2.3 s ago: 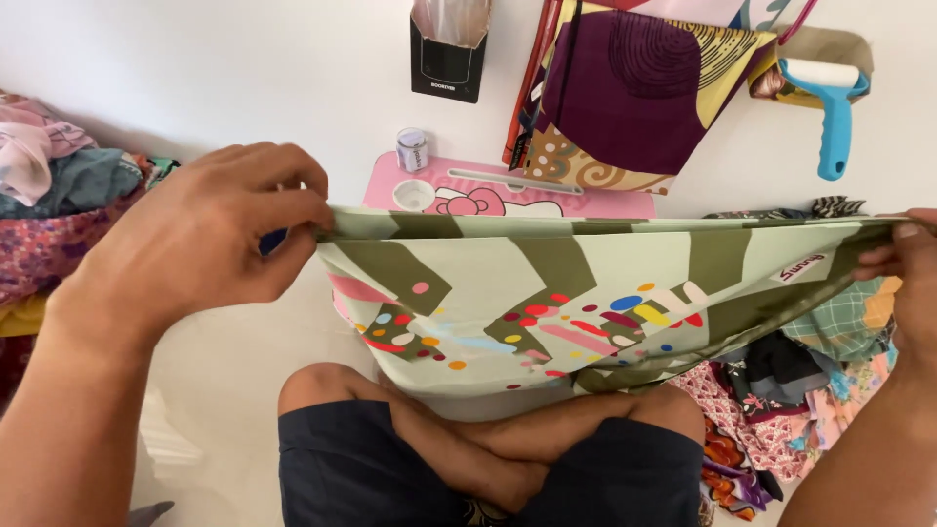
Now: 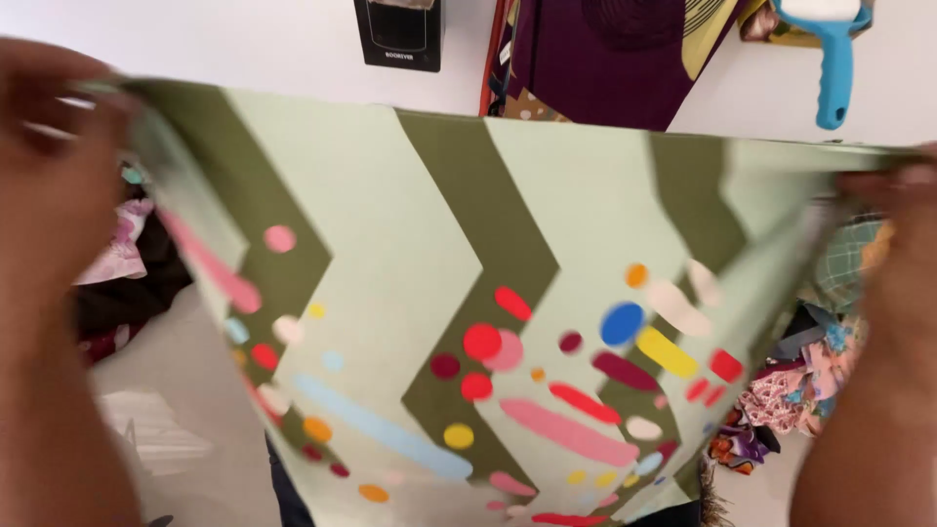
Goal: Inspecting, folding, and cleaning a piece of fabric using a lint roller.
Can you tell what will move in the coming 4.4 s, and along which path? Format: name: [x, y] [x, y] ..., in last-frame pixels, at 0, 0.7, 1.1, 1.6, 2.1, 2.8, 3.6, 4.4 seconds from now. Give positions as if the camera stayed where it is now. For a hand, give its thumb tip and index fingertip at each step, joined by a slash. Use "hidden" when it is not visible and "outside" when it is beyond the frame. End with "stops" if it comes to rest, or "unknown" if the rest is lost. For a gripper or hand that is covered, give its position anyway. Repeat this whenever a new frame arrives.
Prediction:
light green zigzag-patterned fabric: [490, 315] [479, 309] [472, 281] [473, 275] [475, 283] [481, 309] [478, 306] [478, 300]
left hand: [133, 120]/[124, 94] [334, 179]/[332, 176] [334, 168]/[331, 162] [322, 204]/[293, 177] [373, 355]/[326, 346] [310, 381]/[319, 378] [349, 426]/[328, 383] [303, 423]/[308, 382]
right hand: [857, 181]/[874, 158] [624, 200]/[625, 196] [610, 177]/[611, 173] [639, 211]/[652, 196] [606, 348]/[659, 333] [644, 381]/[658, 349] [634, 388]/[647, 353] [642, 370]/[641, 352]

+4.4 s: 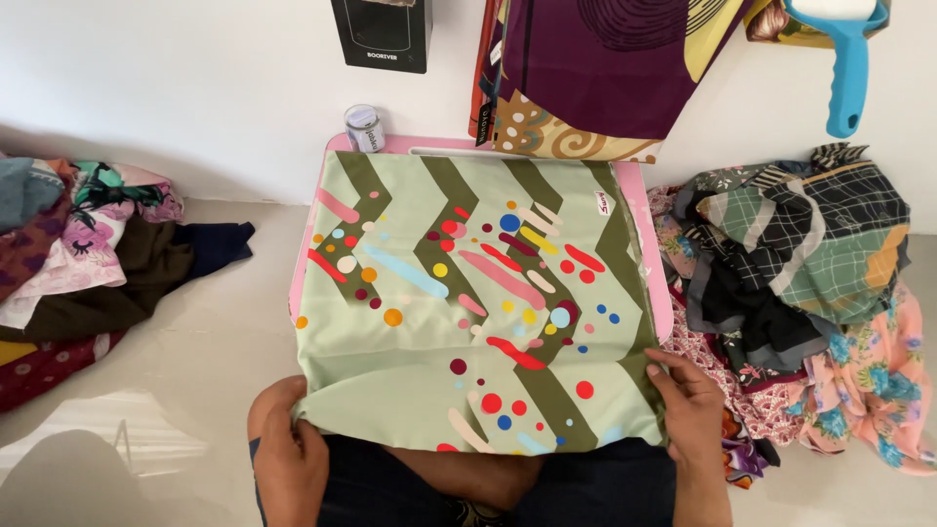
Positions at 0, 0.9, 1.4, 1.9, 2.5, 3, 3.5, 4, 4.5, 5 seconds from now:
light green zigzag-patterned fabric: [480, 300] [480, 308] [478, 310] [479, 310] [466, 305] [465, 313] [465, 309] [458, 293] [453, 284] [468, 312]
left hand: [299, 430]/[304, 389] [291, 442]/[288, 414] [294, 473]/[298, 435] [312, 483]/[294, 428] [394, 263]/[355, 228] [389, 277]/[353, 241] [392, 292]/[353, 247] [385, 291]/[346, 245] stops
right hand: [651, 372]/[650, 353] [651, 396]/[657, 350] [645, 401]/[652, 361] [661, 372]/[679, 347] [566, 259]/[589, 227] [560, 274]/[583, 242] [571, 291]/[596, 254] [743, 184]/[745, 177] [831, 103]/[918, 72] [668, 298]/[694, 278]

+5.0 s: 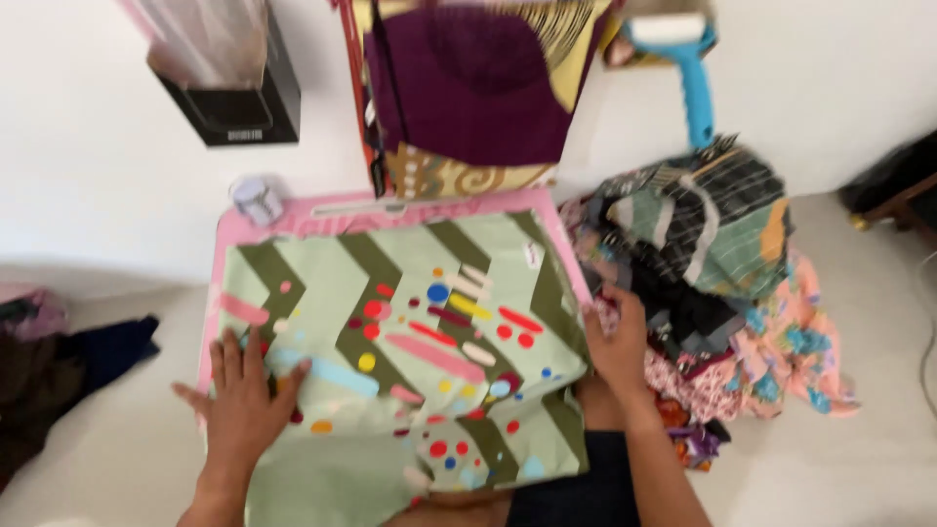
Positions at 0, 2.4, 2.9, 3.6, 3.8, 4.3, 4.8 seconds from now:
light green zigzag-patterned fabric: [403, 366] hidden hidden [391, 301] [389, 288] [391, 341] [406, 371]

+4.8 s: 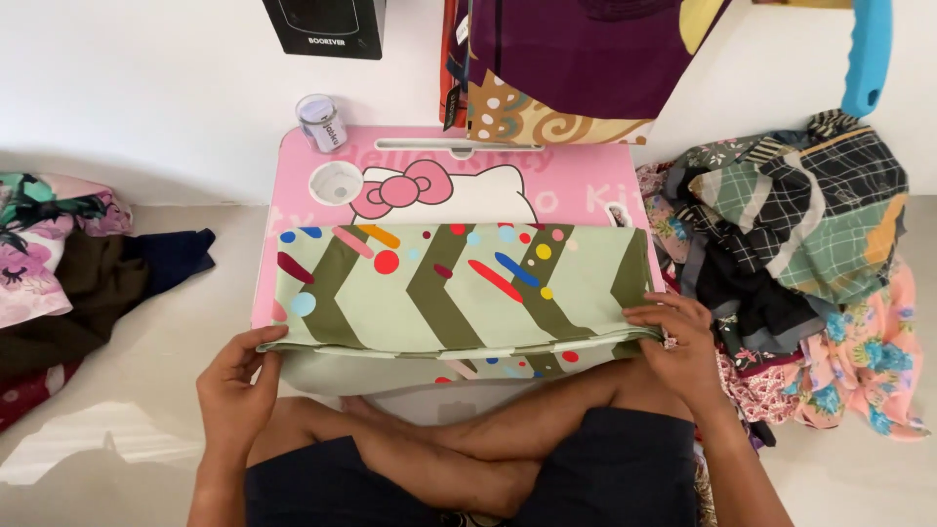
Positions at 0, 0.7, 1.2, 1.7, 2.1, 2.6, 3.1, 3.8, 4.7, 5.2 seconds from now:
light green zigzag-patterned fabric: [464, 305] [471, 301] [466, 309] [466, 308] [464, 304] [457, 285] [455, 275] [456, 278] [457, 274] [453, 261]
left hand: [275, 358]/[280, 333] [241, 274]/[234, 269] [266, 341]/[271, 328] [263, 373]/[281, 344] [287, 304]/[279, 277] [354, 234]/[321, 196] [350, 219]/[317, 186] [301, 306]/[307, 276] [265, 272]/[264, 264] [211, 152]/[219, 160]
right hand: [647, 344]/[629, 320] [688, 257]/[681, 237] [663, 315]/[648, 306] [659, 326]/[640, 318] [640, 301]/[631, 279] [559, 226]/[578, 188] [555, 214]/[574, 178] [608, 297]/[598, 267] [637, 257]/[627, 250] [674, 180]/[663, 160]

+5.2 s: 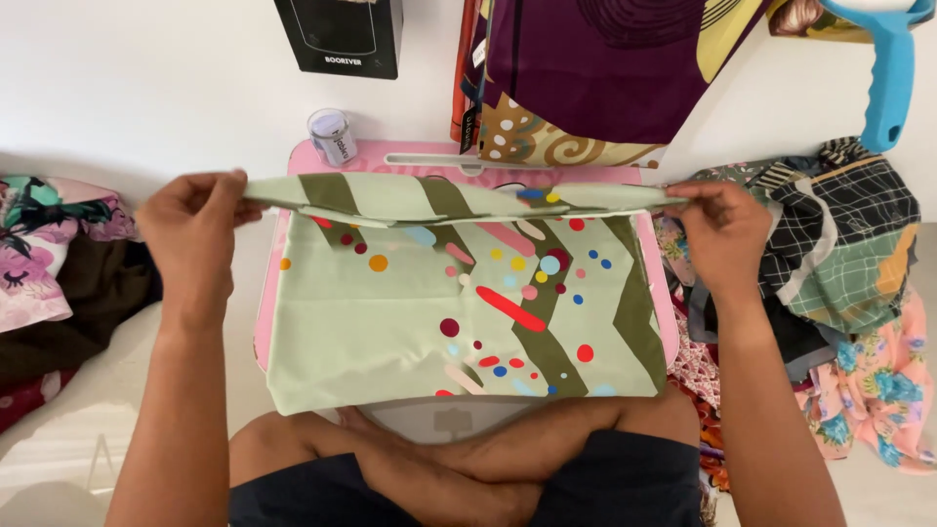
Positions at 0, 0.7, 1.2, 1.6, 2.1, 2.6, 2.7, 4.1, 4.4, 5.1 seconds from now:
left hand: [233, 178]/[240, 186] [280, 308]/[275, 295] [283, 283]/[281, 267] [437, 250]/[421, 216] [348, 228]/[318, 199] [308, 314]/[298, 291] [299, 323]/[295, 302] [281, 310]/[271, 310] [283, 295]/[270, 296] [244, 140]/[250, 128]
right hand: [687, 215]/[677, 195] [648, 291]/[635, 285] [631, 284]/[621, 267] [493, 255]/[510, 213] [570, 240]/[603, 208] [629, 314]/[629, 284] [635, 311]/[631, 293] [646, 290]/[638, 280] [652, 275]/[644, 268] [683, 151]/[677, 145]

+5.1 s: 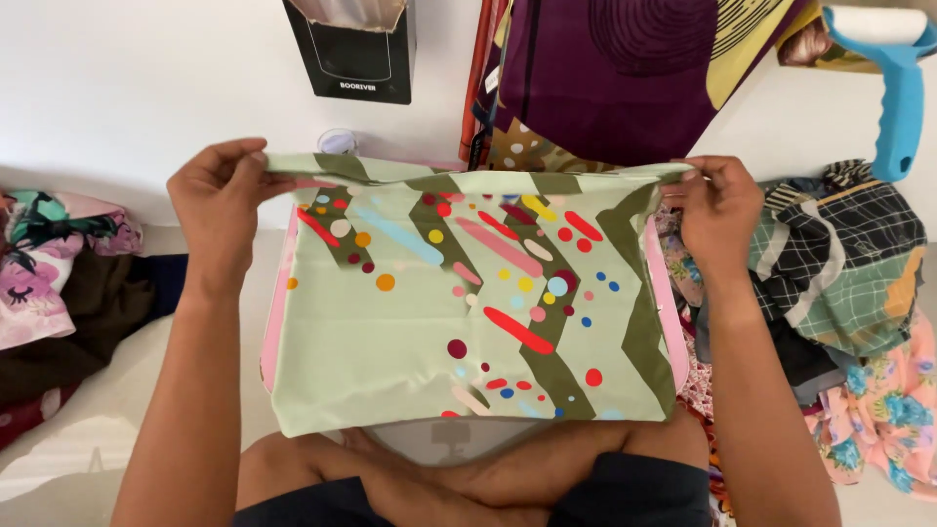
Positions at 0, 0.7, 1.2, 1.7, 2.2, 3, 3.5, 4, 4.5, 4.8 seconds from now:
light green zigzag-patterned fabric: [473, 293] [470, 317] [470, 321] [472, 322] stops
left hand: [258, 163]/[264, 151] [281, 305]/[284, 291] [277, 323]/[283, 306] [277, 327]/[281, 311] [275, 329]/[276, 308] [459, 275]/[432, 231] [327, 263]/[289, 240] [252, 326]/[264, 329] [221, 370]/[243, 347] [297, 326]/[291, 299]
right hand: [691, 176]/[685, 170] [653, 301]/[644, 290] [650, 311]/[639, 300] [649, 319]/[641, 311] [653, 328]/[641, 316] [565, 265]/[595, 230] [588, 258]/[616, 222] [670, 342]/[669, 332] [683, 364]/[677, 362] [729, 313]/[731, 299]

